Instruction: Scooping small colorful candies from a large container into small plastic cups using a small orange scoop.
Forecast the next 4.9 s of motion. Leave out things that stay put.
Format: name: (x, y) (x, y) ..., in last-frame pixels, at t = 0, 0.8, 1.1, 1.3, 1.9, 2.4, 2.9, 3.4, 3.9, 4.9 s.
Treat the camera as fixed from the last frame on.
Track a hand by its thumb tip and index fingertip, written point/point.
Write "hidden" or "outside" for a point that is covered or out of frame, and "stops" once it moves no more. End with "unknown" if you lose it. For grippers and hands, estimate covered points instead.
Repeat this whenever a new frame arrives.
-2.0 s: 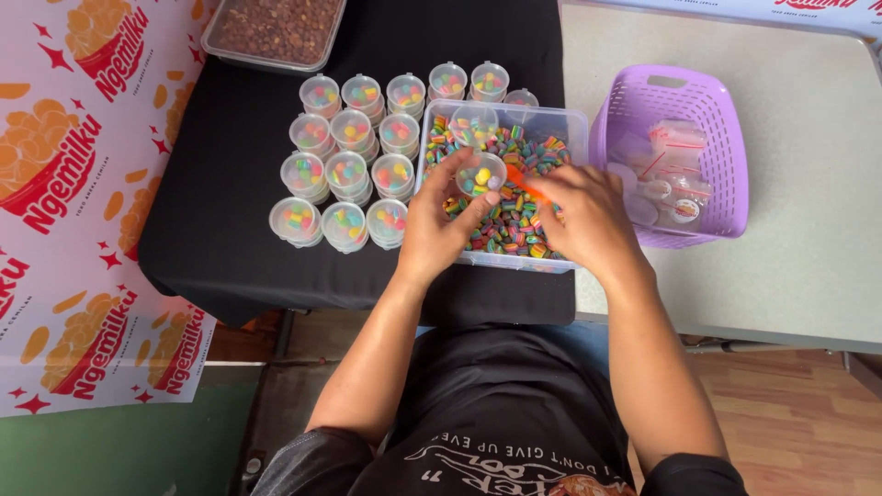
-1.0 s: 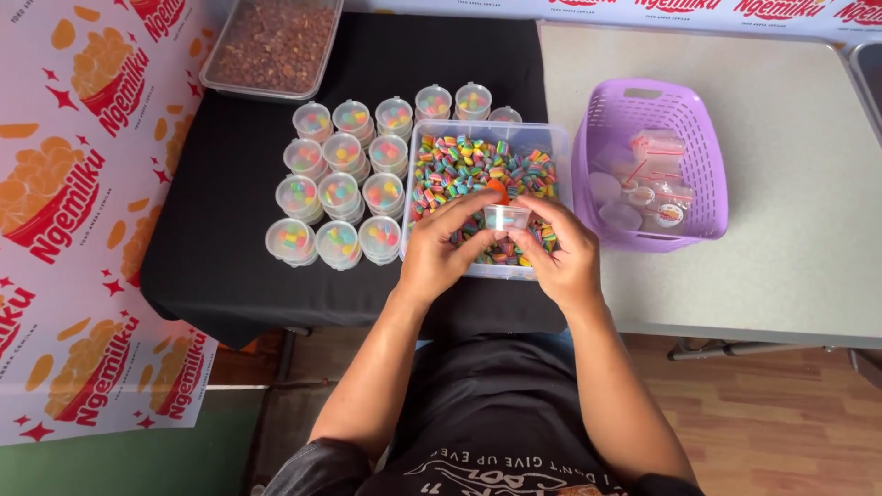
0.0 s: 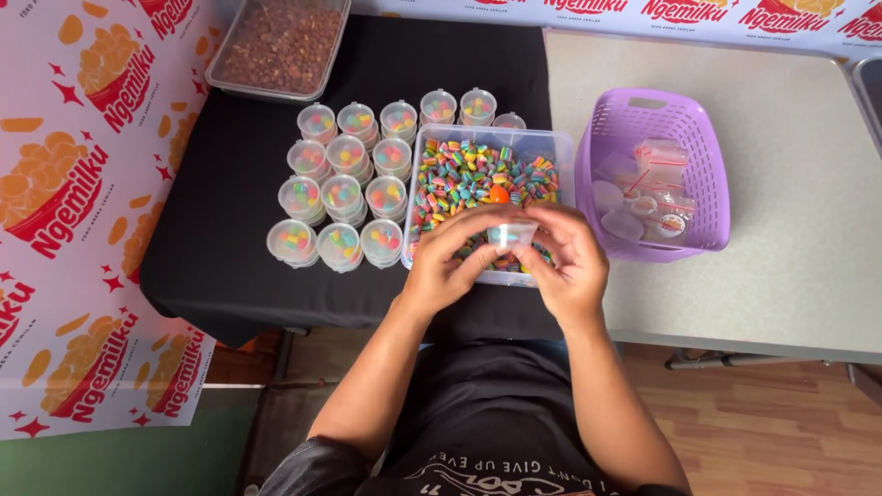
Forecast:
small clear plastic cup with hinged lid: (511, 236) (509, 233) (502, 225) (504, 230) (519, 240) (526, 240) (515, 117) (512, 112) (512, 111) (505, 112)
left hand: (510, 246)/(513, 215) (509, 248)/(506, 211) (517, 251)/(510, 206) (521, 254)/(512, 215) (521, 256)/(527, 225) (518, 255)/(522, 226) (516, 149)/(511, 114) (506, 113)/(517, 102) (502, 111)/(515, 108) (635, 491)/(709, 436)
right hand: (516, 242)/(538, 206) (516, 249)/(540, 219) (522, 240)/(531, 221) (517, 244)/(535, 211) (527, 247)/(540, 219) (527, 247)/(548, 217) (527, 235)/(555, 197) (528, 228)/(540, 196) (529, 231)/(536, 202) (625, 165)/(631, 153)

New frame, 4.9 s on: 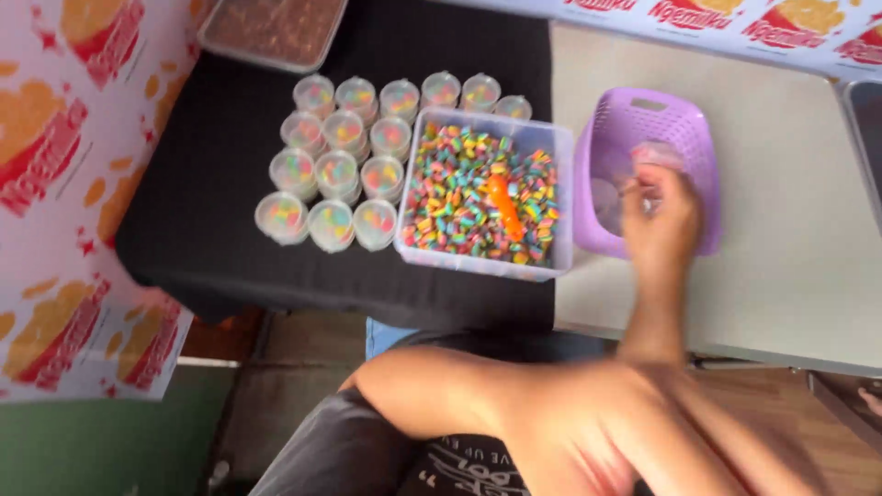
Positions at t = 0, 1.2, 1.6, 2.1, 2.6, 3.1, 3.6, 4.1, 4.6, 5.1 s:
small orange scoop: (504, 207) (504, 207) (504, 207) (513, 210) (544, 206) (540, 189) (529, 148) (527, 156) (524, 150) (529, 145)
small clear plastic cup with hinged lid: hidden (650, 180) (501, 207) (450, 188) (447, 186) (446, 185) (451, 188) stops
left hand: outside/(727, 478) (568, 274)/(551, 274) (526, 242)/(520, 186) (471, 203)/(435, 148) (472, 204)/(433, 152) (471, 204)/(433, 153) (477, 207)/(435, 158) (481, 209)/(444, 162) stops
right hand: (632, 182)/(639, 171) (647, 187)/(651, 180) (508, 196)/(514, 194) (509, 231)/(526, 236) (552, 199)/(558, 190) (548, 176)/(552, 170) (547, 137)/(542, 143) (533, 144)/(534, 146) (534, 139)/(530, 141) (544, 138)/(536, 141)

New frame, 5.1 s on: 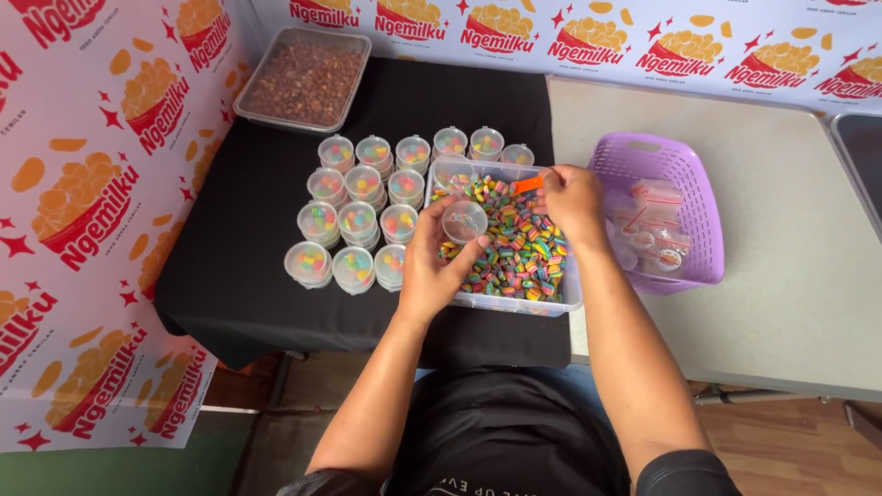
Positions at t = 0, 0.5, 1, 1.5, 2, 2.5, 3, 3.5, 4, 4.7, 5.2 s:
small orange scoop: (531, 183) (527, 180) (512, 228) (505, 245) (548, 215) (487, 195) (488, 199) (493, 194) (494, 201) (501, 198) (508, 197)
small clear plastic cup with hinged lid: (464, 222) (465, 217) (482, 228) (487, 233) (456, 215) (452, 214) (451, 213) (455, 217) stops
left hand: (491, 242)/(456, 198) (490, 237)/(458, 192) (504, 254)/(480, 205) (507, 259)/(485, 211) (478, 232)/(442, 191) (468, 232)/(431, 191) (470, 234)/(431, 192) (480, 236)/(441, 193) stops
right hand: (543, 173)/(536, 176) (562, 169)/(554, 170) (557, 220)/(545, 213) (539, 236)/(538, 224) (581, 202)/(588, 197) (498, 180)/(494, 177) (506, 188)/(498, 183) (516, 182)/(506, 180) (508, 183)/(500, 179) (519, 180)/(507, 181) (525, 176)/(513, 175)

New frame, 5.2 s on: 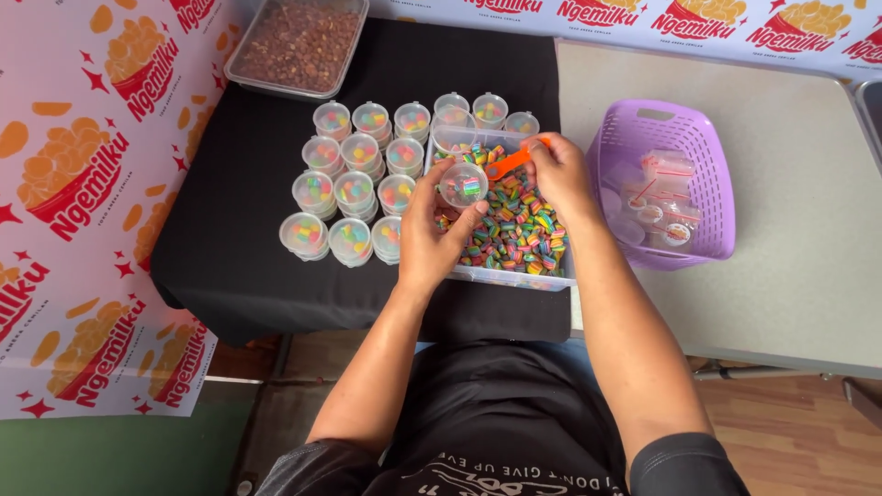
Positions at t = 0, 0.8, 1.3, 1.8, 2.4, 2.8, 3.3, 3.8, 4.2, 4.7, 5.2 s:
small orange scoop: (514, 160) (537, 201) (522, 211) (522, 212) (528, 207) (583, 207) (571, 232) (571, 237) (558, 242) (557, 231) (535, 148)
small clear plastic cup with hinged lid: (463, 186) (492, 209) (496, 209) (497, 209) (495, 210) (490, 205) (495, 207) (493, 205) (476, 195) (470, 190) (469, 189)
left hand: (488, 206)/(449, 160) (512, 237)/(491, 182) (517, 236)/(497, 183) (515, 236)/(495, 185) (518, 236)/(496, 185) (509, 232)/(485, 181) (514, 235)/(489, 183) (510, 233)/(490, 180) (498, 219)/(464, 170) (491, 215)/(456, 165) (488, 212)/(454, 162)
right hand: (532, 143)/(520, 143) (563, 191)/(552, 185) (545, 196)/(533, 191) (547, 199)/(534, 194) (554, 199)/(541, 194) (599, 205)/(600, 196) (585, 230)/(580, 222) (587, 237)/(579, 228) (573, 241)/(566, 231) (569, 236)/(560, 223) (551, 147)/(539, 139)

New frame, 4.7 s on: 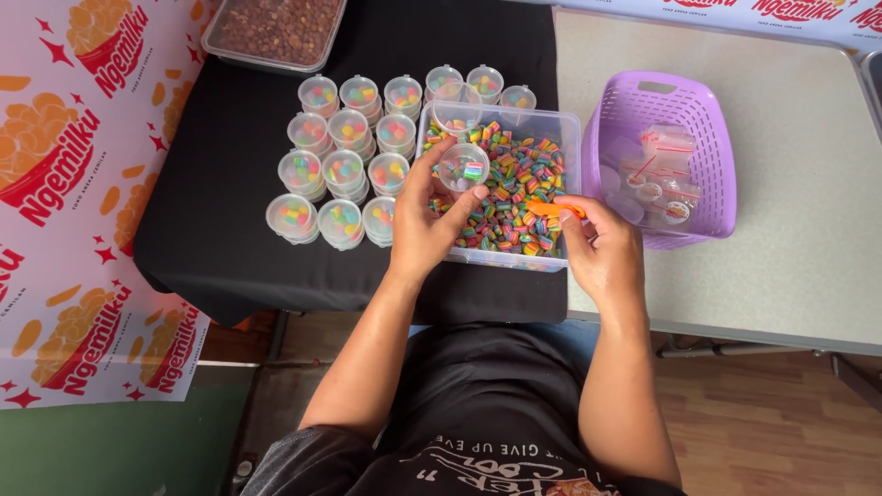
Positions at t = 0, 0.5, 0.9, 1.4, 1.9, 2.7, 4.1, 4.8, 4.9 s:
small orange scoop: (554, 209) (532, 121) (517, 129) (511, 137) (506, 138) (508, 124) (520, 127) (523, 181) (522, 183)
small clear plastic cup with hinged lid: (463, 167) (462, 166) (461, 165) (460, 165) (460, 166) (457, 165) (465, 168) (491, 191) (491, 192)
left hand: (486, 193)/(448, 139) (483, 190)/(446, 136) (481, 187)/(445, 135) (481, 189)/(445, 136) (480, 190)/(444, 136) (476, 187)/(440, 133) (494, 190)/(454, 141) (510, 215)/(487, 165) (510, 217)/(488, 164)
right hand: (566, 214)/(558, 201) (549, 120)/(536, 112) (531, 123)/(521, 118) (524, 126)/(516, 123) (515, 129)/(509, 129) (517, 116)/(512, 116) (548, 116)/(534, 108) (552, 176)/(541, 167) (549, 178)/(538, 169)

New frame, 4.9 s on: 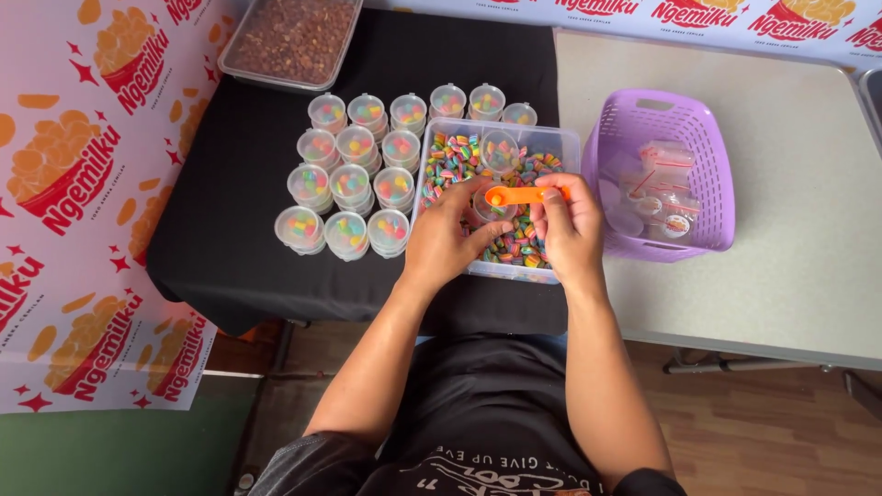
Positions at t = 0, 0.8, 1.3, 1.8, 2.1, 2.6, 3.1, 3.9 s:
small orange scoop: (524, 196) (512, 200) (511, 200) (510, 201) (510, 201) (510, 203) (579, 192) (565, 222)
small clear plastic cup with hinged lid: (493, 204) (493, 204) (492, 202) (492, 201) (492, 202) (492, 202) (479, 188) (478, 191)
left hand: (512, 228)/(490, 177) (510, 230)/(487, 178) (510, 229)/(487, 177) (510, 229)/(486, 177) (512, 229)/(487, 177) (511, 227)/(488, 174) (500, 211)/(467, 161) (494, 217)/(472, 167)
right hand: (550, 191)/(539, 182) (536, 195)/(523, 187) (535, 196)/(523, 188) (533, 197)/(522, 190) (533, 198)/(520, 192) (533, 202)/(521, 198) (585, 193)/(601, 188) (576, 223)/(569, 219)

